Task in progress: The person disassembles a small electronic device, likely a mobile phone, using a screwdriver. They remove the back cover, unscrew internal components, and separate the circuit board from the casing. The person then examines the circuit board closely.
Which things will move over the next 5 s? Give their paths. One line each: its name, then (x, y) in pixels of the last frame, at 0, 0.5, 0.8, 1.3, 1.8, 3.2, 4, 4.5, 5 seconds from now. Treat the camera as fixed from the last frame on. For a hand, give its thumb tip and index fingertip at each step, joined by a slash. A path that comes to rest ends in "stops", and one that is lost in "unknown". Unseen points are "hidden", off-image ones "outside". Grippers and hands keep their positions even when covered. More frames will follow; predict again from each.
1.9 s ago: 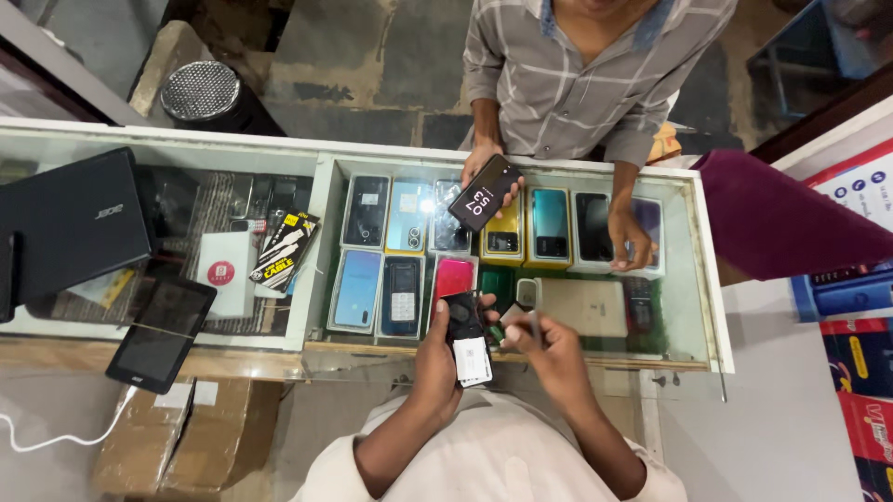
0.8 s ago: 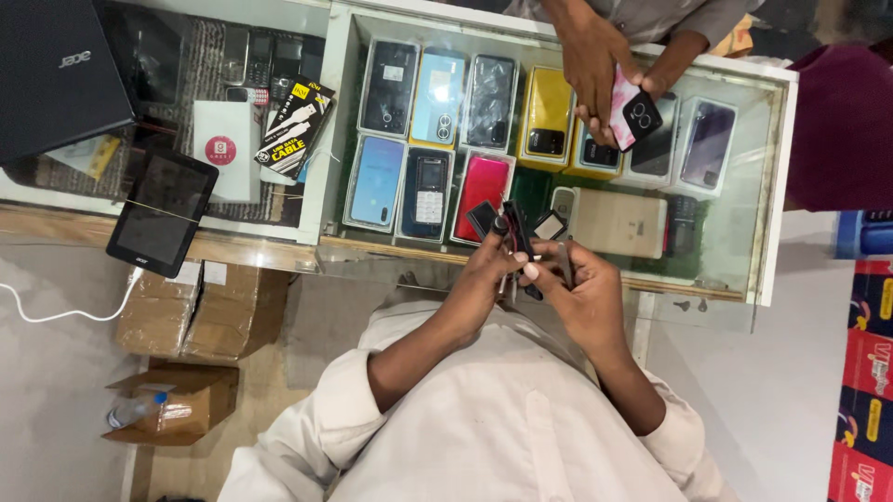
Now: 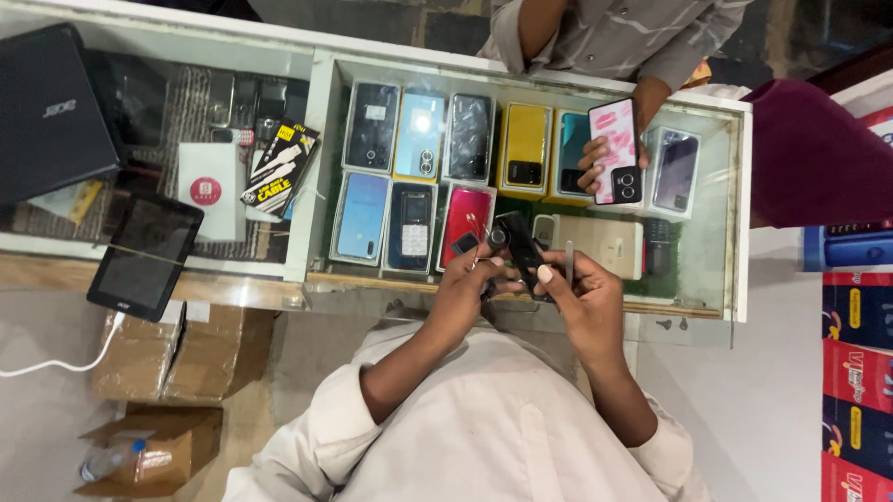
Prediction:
black phone casing: (522, 251) (524, 249) (536, 247) (555, 259) (589, 261) (571, 247) stops
circuit board with attached white-backed display: (495, 268) (508, 268) (515, 270) (517, 279) (523, 285) (527, 295) (482, 301) (518, 314) (528, 315)
metal tweezers: (569, 262) (579, 270) (584, 270) (613, 274) (631, 277) hidden (614, 270) stops
left hand: (498, 259)/(516, 246) (508, 236)/(515, 248) (516, 235)/(522, 249) (525, 251)/(535, 265) (532, 257)/(547, 263) (538, 282)/(550, 292) (486, 285)/(503, 276) (491, 281)/(528, 269) (494, 276)/(541, 271)
right hand: (542, 272)/(539, 261) (549, 268)/(547, 258) (561, 269)/(568, 252) (584, 271)/(583, 260) (601, 267)/(599, 277) (560, 288)/(550, 261) (491, 257)/(481, 238) (533, 350)/(539, 312) (545, 334)/(550, 324)

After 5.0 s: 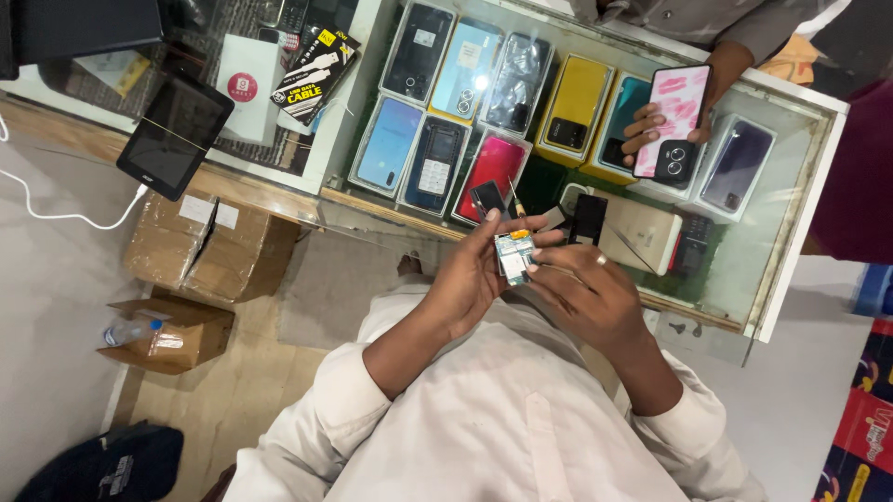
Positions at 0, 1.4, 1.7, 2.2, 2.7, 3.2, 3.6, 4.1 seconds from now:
circuit board with attached white-backed display: (516, 258) (509, 182) (498, 203) (541, 252) (566, 270) (565, 243) (560, 226) (565, 223)
white keypad membrane: hidden (517, 178) (508, 197) (550, 246) (577, 265) (576, 238) (568, 221) (572, 221)
left hand: (491, 209)/(543, 219) (496, 185)/(510, 174) (503, 200)/(509, 154) (517, 257)/(539, 214) (528, 267)/(569, 230) (546, 244)/(568, 203) (551, 238)/(560, 193) (558, 236)/(568, 191)
right hand: (529, 281)/(535, 269) (556, 175)/(569, 154) (555, 198)/(570, 185) (577, 235)/(588, 241) (611, 258)/(609, 263) (600, 217)/(615, 234) (587, 220)/(603, 212) (608, 208)/(612, 213)

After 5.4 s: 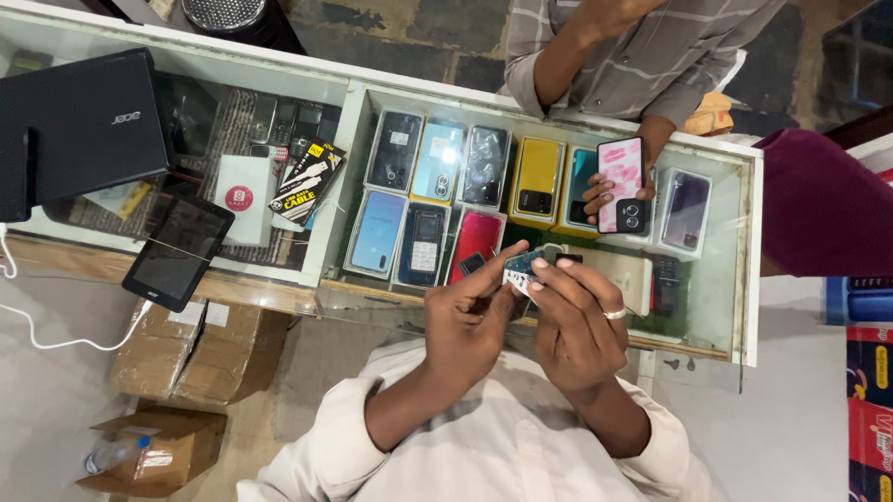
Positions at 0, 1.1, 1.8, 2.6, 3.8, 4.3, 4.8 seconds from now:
circuit board with attached white-backed display: (523, 269) (519, 270) (498, 249) (475, 254) (528, 303) (551, 340) (523, 348)
white keypad membrane: (518, 282) (514, 296) (506, 288) (585, 309) (528, 265) stops
left hand: (516, 287)/(521, 243) (507, 266)/(520, 248) (486, 243)/(496, 227) (460, 243)/(469, 231) (511, 301)/(524, 286) (535, 330)/(544, 317) (524, 326)/(548, 280)
right hand: (543, 284)/(537, 282) (534, 293)/(527, 288) (522, 285)/(520, 287) (593, 320)/(593, 306) (544, 322)/(566, 305) (553, 348)/(580, 343) (535, 337)/(536, 315)

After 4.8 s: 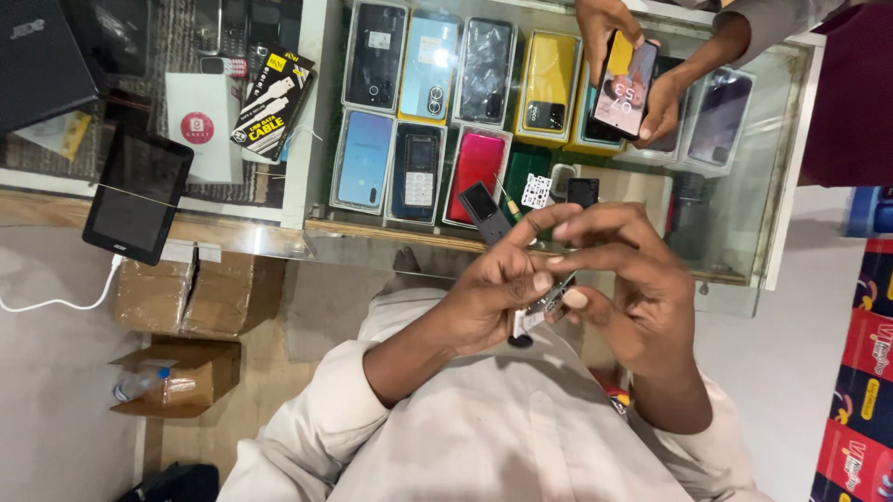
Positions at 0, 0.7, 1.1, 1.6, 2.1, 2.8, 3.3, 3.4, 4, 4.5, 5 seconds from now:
circuit board with attached white-backed display: (544, 301) (576, 222) (563, 192) (578, 181) (587, 206) (590, 255) (574, 264) (565, 245) (526, 228) (531, 256) (532, 259)
left hand: (546, 276)/(572, 215) (554, 236)/(570, 222) (547, 206)/(555, 194) (556, 197)/(566, 184) (565, 226)/(572, 221) (569, 255)/(579, 252) (568, 246)/(569, 235) (528, 230)/(521, 192) (533, 244)/(533, 242) (537, 261)/(543, 254) (538, 266)/(541, 265)
right hand: (562, 294)/(563, 266) (599, 216)/(609, 206) (584, 180)/(588, 162) (573, 194)/(566, 155) (576, 217)/(566, 200) (627, 225)/(626, 187) (600, 233)/(587, 229) (599, 222)/(589, 216) (562, 241)/(557, 233) (562, 264)/(550, 265) (556, 271)/(550, 272)

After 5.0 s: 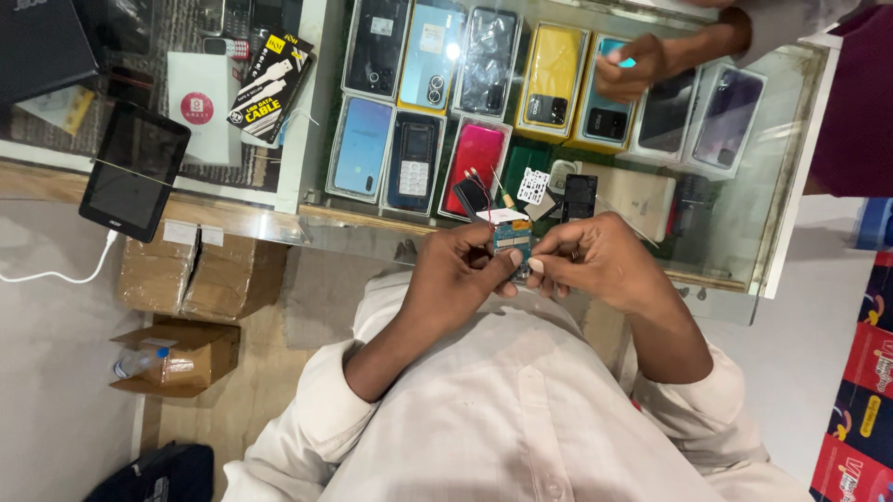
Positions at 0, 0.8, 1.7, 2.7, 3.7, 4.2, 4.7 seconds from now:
circuit board with attached white-backed display: (512, 248) (509, 246) (502, 269) (513, 272) (514, 273) (513, 267) (522, 264)
left hand: (516, 255)/(520, 254) (510, 254)/(518, 250) (501, 276)/(514, 267) (513, 285)/(524, 268) (502, 262)/(519, 270) (505, 257)/(520, 263) (520, 257)/(535, 245)
right hand: (537, 262)/(531, 263) (536, 261)/(529, 260) (570, 306)/(574, 296) (556, 306)/(576, 299) (536, 302)/(543, 304) (528, 292)/(536, 297) (530, 297)/(545, 304)

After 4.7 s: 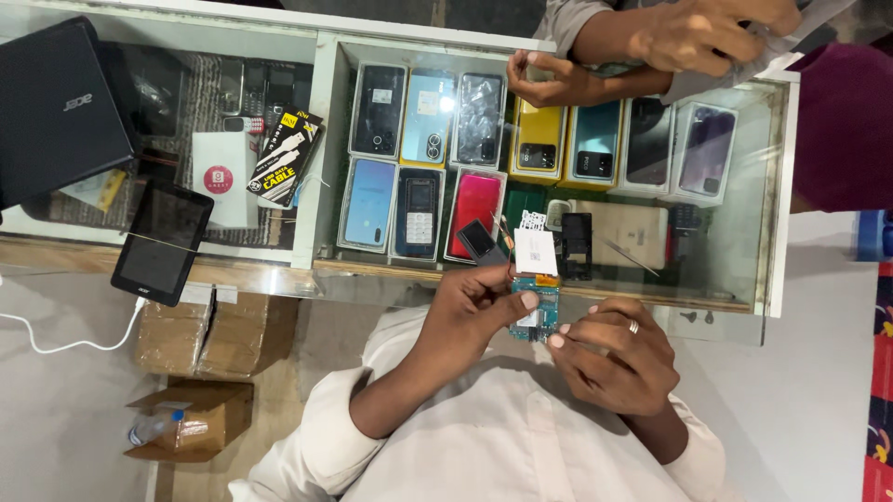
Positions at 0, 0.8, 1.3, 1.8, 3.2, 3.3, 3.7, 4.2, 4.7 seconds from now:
circuit board with attached white-backed display: (536, 307) (551, 361) (546, 369) (552, 373) (544, 376) (543, 375) (544, 367) stops
left hand: (534, 300)/(546, 288) (546, 361)/(562, 336) (545, 364)/(561, 343) (545, 372)/(563, 347) (530, 376)/(552, 346) (529, 375)/(552, 350) (531, 370)/(552, 337) (534, 371)/(554, 343) (523, 362)/(553, 334)
right hand: (547, 337)/(562, 343) (575, 291)/(563, 251) (569, 295)/(570, 242) (581, 298)/(576, 247) (600, 322)/(590, 267) (602, 313)/(593, 266) (634, 308)/(638, 289) (593, 396)/(612, 376) (565, 392)/(584, 382)

